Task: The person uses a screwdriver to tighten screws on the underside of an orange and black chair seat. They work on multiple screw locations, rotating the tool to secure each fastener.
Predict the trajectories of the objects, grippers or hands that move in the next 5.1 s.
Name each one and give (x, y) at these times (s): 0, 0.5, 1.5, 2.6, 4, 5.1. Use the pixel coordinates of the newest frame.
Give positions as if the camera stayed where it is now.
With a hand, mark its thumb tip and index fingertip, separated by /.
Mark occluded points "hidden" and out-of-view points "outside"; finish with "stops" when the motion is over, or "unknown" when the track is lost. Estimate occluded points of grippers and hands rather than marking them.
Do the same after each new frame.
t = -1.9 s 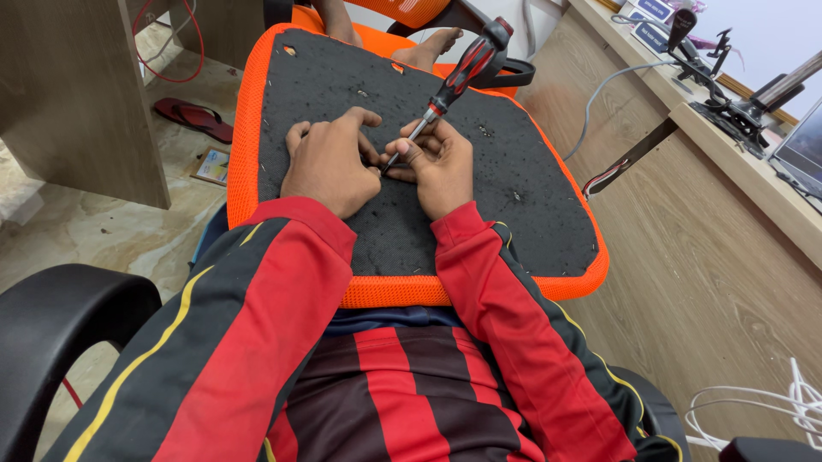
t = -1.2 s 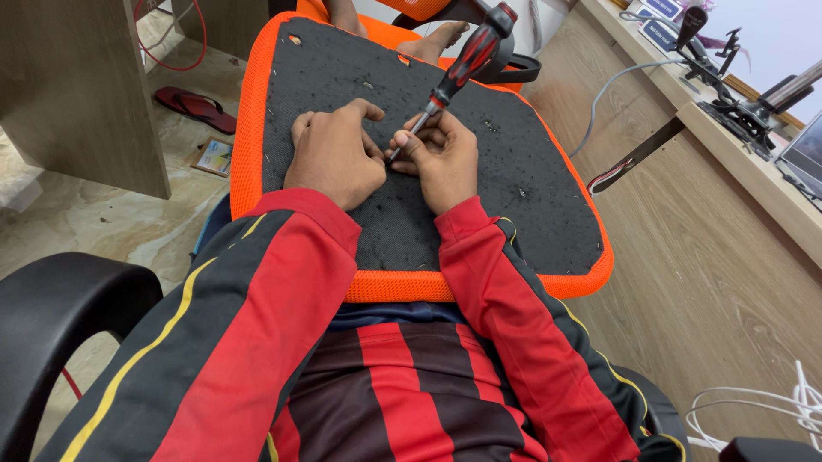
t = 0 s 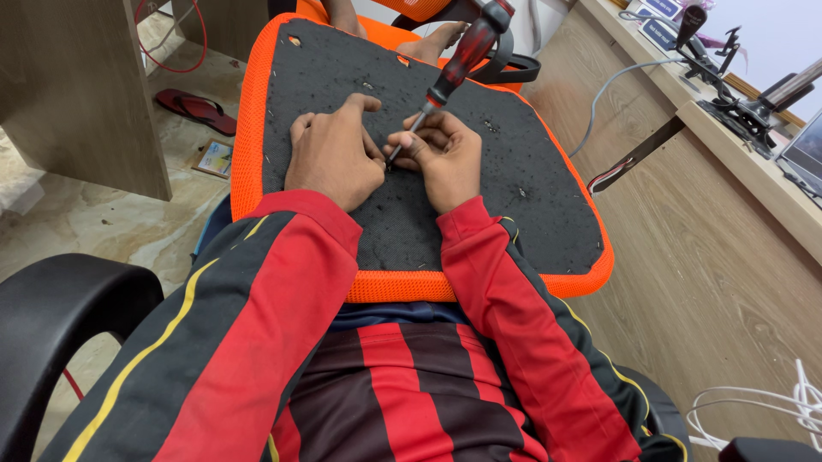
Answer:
red and black screwdriver: (450, 80) (449, 80) (445, 77) (443, 78) (447, 77) (505, 93)
left hand: (373, 160)/(376, 106) (371, 161)/(379, 112) (372, 159)/(381, 117) (371, 159)/(381, 117) (374, 157)/(380, 113) (375, 156)/(377, 131)
right hand: (404, 133)/(406, 123) (404, 134)/(406, 123) (402, 131)/(404, 118) (399, 132)/(404, 125) (402, 134)/(402, 121) (455, 126)/(459, 118)

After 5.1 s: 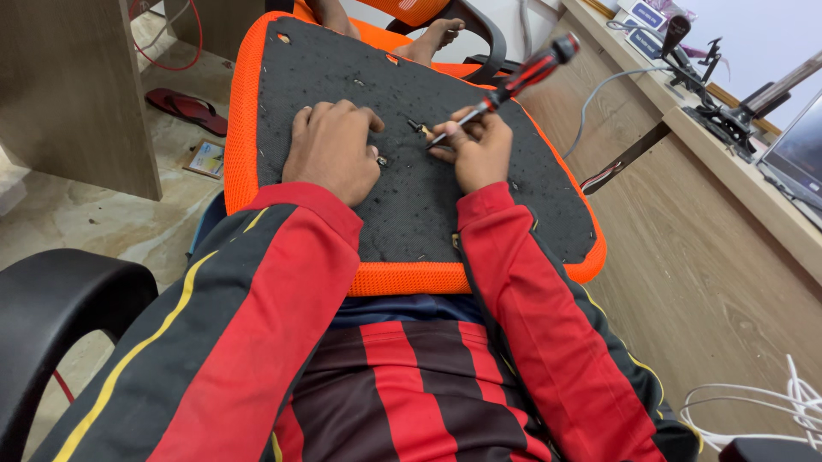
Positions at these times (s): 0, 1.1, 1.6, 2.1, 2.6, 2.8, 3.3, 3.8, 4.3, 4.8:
red and black screwdriver: (503, 91) (515, 84) (483, 120) (470, 114) (473, 111) (480, 115) (485, 117) (436, 100) (423, 105) (423, 105)
small dark metal bolt: (381, 159) (381, 168) (385, 154) (373, 148) (377, 156) (380, 153) (388, 146) (388, 139) (383, 142) (378, 145)
left hand: (375, 152)/(377, 126) (394, 176)/(379, 123) (397, 167)/(399, 121) (377, 154)/(385, 127) (375, 155)/(386, 149) (384, 164)/(385, 155) (391, 159)/(382, 157) (390, 146)/(382, 143) (380, 135)/(378, 135) (375, 154)/(375, 140)
right hand: (453, 123)/(458, 116) (460, 101)/(463, 98) (429, 137)/(430, 132) (412, 143)/(417, 135) (416, 141)/(420, 133) (424, 137)/(426, 131) (434, 137)/(435, 133) (432, 161)/(424, 151) (421, 159)/(414, 156) (421, 167)/(412, 156)

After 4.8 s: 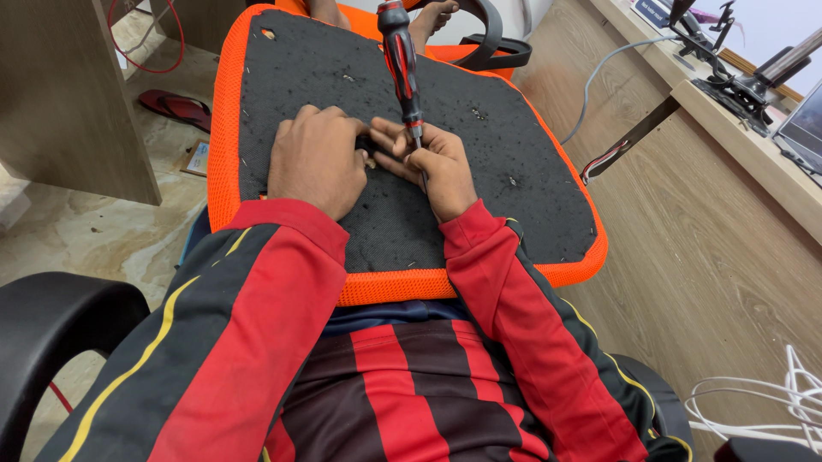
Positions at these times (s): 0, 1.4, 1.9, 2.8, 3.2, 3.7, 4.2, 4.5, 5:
red and black screwdriver: (408, 98) (453, 87) (459, 86) (431, 72) (422, 68) (420, 70) (426, 69) (430, 74) (431, 75)
left hand: (361, 151)/(360, 137) (361, 156)/(380, 110) (368, 167)/(377, 111) (371, 161)/(362, 97) (371, 160)/(357, 94) (369, 160)/(356, 94) (371, 160)/(356, 94) (370, 159)/(353, 92) (366, 160)/(349, 92)
right hand: (411, 162)/(399, 151) (427, 97)/(412, 114) (415, 112)/(408, 119) (387, 115)/(393, 118) (388, 125)/(389, 113) (385, 124)/(390, 114) (386, 121)/(391, 115) (392, 123)/(390, 115) (393, 124)/(391, 115)

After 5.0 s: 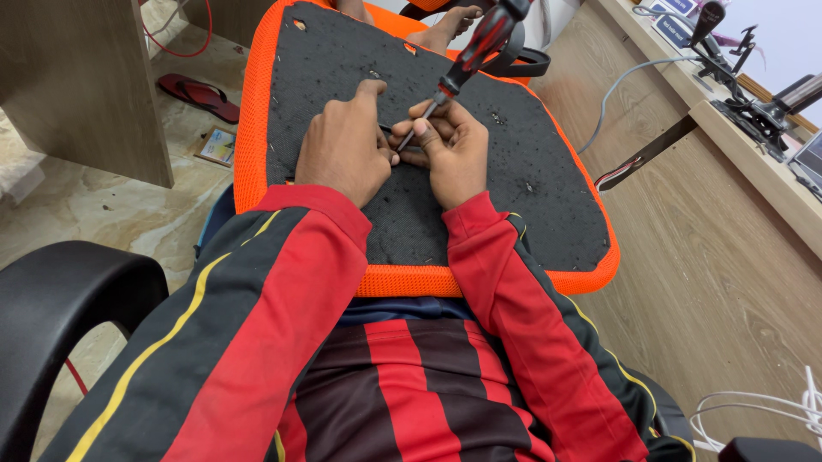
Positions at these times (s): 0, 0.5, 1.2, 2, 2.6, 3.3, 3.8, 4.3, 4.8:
red and black screwdriver: (459, 73) (449, 70) (452, 73) (488, 93) (498, 99) (481, 92) (476, 86) (463, 74) (482, 80)
left hand: (389, 154)/(377, 86) (378, 152)/(378, 91) (369, 147)/(369, 88) (406, 171)/(395, 154) (394, 144)/(393, 139) (372, 151)/(391, 107) (388, 157)/(390, 109) (388, 158)/(392, 103) (388, 157)/(395, 99)
right hand: (417, 120)/(416, 111) (412, 125)/(411, 110) (411, 128)/(411, 110) (436, 121)/(441, 116) (443, 118)/(444, 117) (429, 119)/(431, 115) (419, 124)/(422, 118) (405, 120)/(417, 118) (428, 119)/(438, 111)

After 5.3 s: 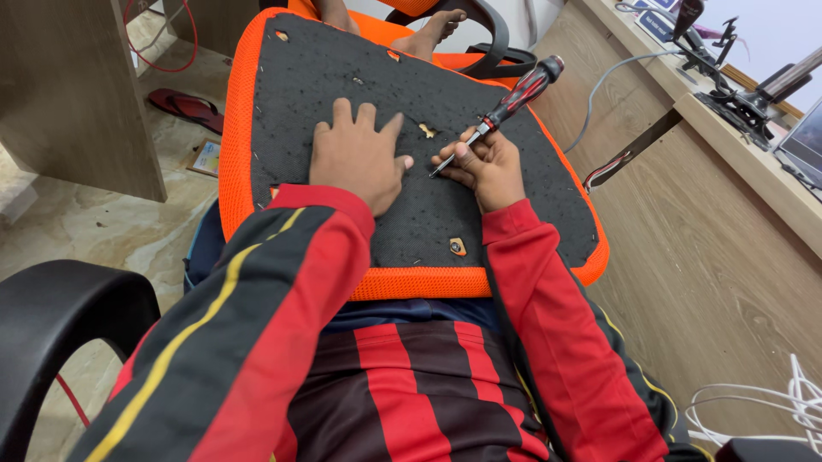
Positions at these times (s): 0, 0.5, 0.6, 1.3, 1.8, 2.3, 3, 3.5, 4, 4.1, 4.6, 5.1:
red and black screwdriver: (497, 115) (499, 119) (500, 121) (493, 115) (522, 69) (510, 58) (509, 69) (520, 56) (525, 47) (529, 49) (543, 44) (525, 49)
orange and black chair seat: (405, 162) (404, 161) (404, 161) (405, 144) (420, 164) (419, 178) (411, 192) (415, 195) (409, 206) (410, 207) (415, 204) (418, 214)
small dark metal bolt: hidden hidden hidden (362, 63) (369, 69) (318, 25) hidden hidden hidden hidden hidden hidden
left hand: (405, 160)/(390, 122) (377, 120)/(369, 126) (366, 109)/(358, 116) (351, 77)/(353, 67) (357, 79)/(357, 60) (313, 31)/(306, 29) (275, 28)/(250, 29) (260, 19)/(240, 13) (245, 39)/(252, 44) (250, 38)/(255, 45) (261, 43)/(263, 53) (255, 47)/(239, 48)
right hand: (459, 145)/(464, 139) (457, 149)/(463, 141) (456, 150)/(462, 142) (460, 143)/(461, 139) (474, 93)/(485, 89) (470, 76)/(477, 72) (466, 84)/(470, 79) (476, 75)/(481, 70) (488, 64)/(490, 62) (490, 66)/(492, 64) (490, 67)/(497, 61) (477, 71)/(485, 67)

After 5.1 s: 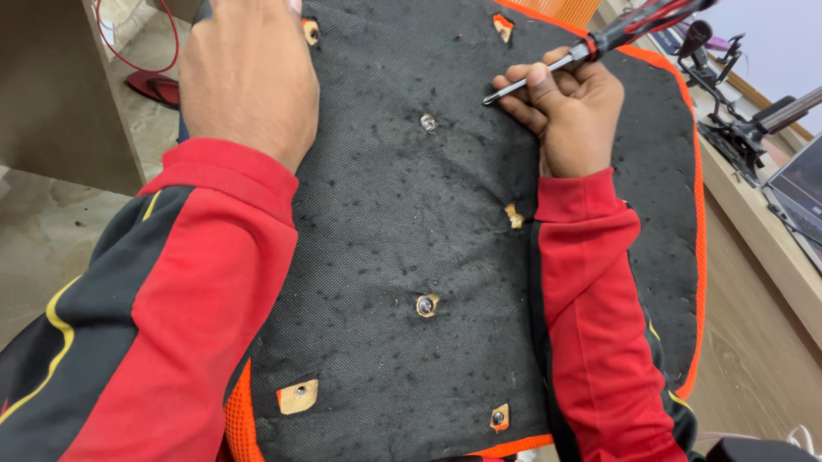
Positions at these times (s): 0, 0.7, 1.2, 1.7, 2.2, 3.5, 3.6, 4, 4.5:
red and black screwdriver: (600, 42) (592, 40) (559, 68) (565, 87) (561, 86) (569, 66) (569, 73) outside outside
small dark metal bolt: hidden outside (263, 19) (280, 19) hidden (304, 7) (308, 10) (325, 16) (328, 28)
left hand: (285, 19)/(264, 19) (260, 5)/outside (260, 25)/(227, 8) (264, 27)/(264, 20) (272, 58)/(270, 24) (301, 38)/(296, 17) (305, 37)/(298, 14) (317, 43)/(310, 25) (316, 42)/(300, 41)
right hand: (538, 63)/(546, 59) (522, 66)/(533, 61) (493, 93)/(506, 84) (501, 108)/(512, 100) (499, 109)/(507, 102) (510, 99)/(517, 94) (508, 100)/(515, 96) (459, 28)/(463, 23) outside

